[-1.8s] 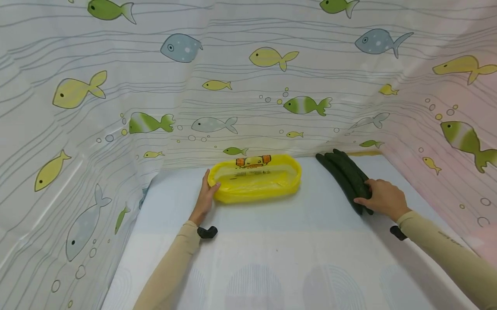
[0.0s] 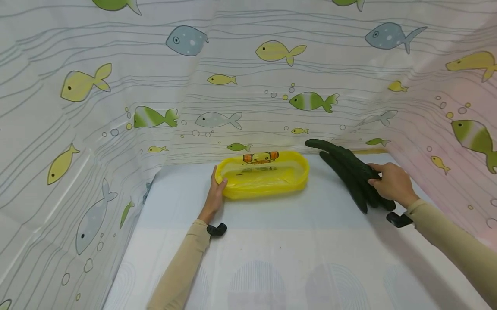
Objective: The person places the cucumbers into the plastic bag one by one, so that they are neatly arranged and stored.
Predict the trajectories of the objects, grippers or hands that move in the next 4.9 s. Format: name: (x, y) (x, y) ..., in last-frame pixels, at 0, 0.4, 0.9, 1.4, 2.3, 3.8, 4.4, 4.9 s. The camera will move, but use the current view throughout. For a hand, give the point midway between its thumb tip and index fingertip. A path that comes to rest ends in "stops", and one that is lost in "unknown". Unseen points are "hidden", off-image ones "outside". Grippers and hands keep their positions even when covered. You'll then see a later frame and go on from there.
curved dark green cucumber: (348, 158) (327, 158) (295, 163) (272, 169) (258, 178) (262, 184) stops
right hand: (366, 173) (347, 169) (318, 168) (294, 168) (278, 176) (281, 184) (296, 174) (356, 176)

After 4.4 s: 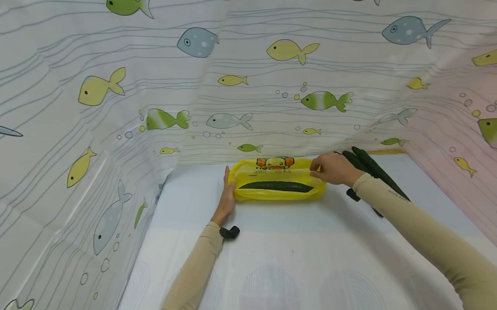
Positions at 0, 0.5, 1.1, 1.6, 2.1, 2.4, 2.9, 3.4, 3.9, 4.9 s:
straight dark green cucumber: (383, 175) (383, 175) (383, 175) (385, 178) (386, 175) (386, 172) (379, 166) (351, 162) (324, 163) (284, 174)
right hand: (308, 175) (371, 177) (387, 187) (387, 187) (392, 187) (398, 183) (393, 176) (369, 170) (340, 171) (303, 177)

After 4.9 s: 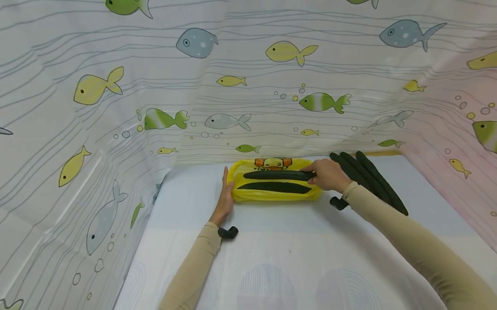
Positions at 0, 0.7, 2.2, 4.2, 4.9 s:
straight dark green cucumber: (283, 175) (268, 179) (270, 178) (275, 179) (275, 179)
right hand: (301, 177) (282, 179) (285, 178) (394, 197) (392, 191)

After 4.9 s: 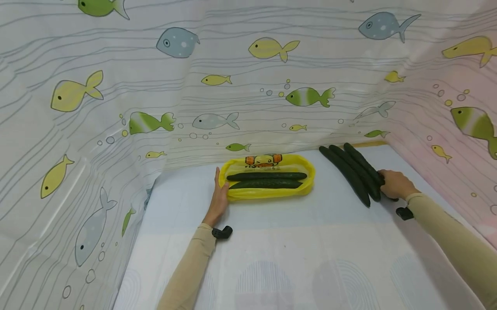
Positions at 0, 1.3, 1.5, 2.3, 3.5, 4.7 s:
dark green cucumber: (368, 168) (376, 160) (376, 155) (345, 156) (278, 171) (262, 169)
right hand: (380, 181) (394, 171) (396, 167) (363, 163) (299, 171) (277, 169)

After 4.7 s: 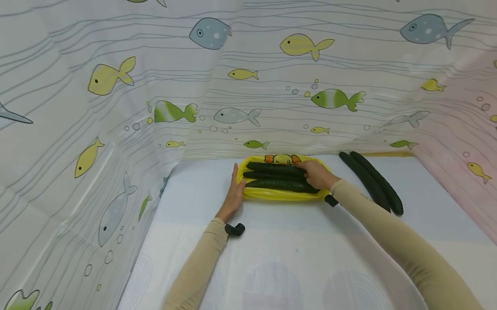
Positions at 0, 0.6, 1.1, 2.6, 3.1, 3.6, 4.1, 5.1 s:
right hand: (296, 171) (298, 172) (298, 172) (350, 181) (388, 194) (397, 203) (395, 205) unknown

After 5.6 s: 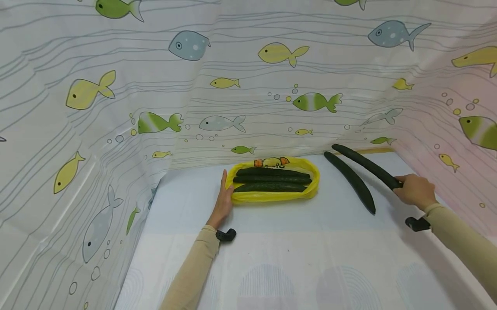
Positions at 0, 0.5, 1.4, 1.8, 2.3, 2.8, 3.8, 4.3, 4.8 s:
long dark green cucumber: hidden (348, 165) (309, 167) (284, 171) (277, 174) (272, 174) stops

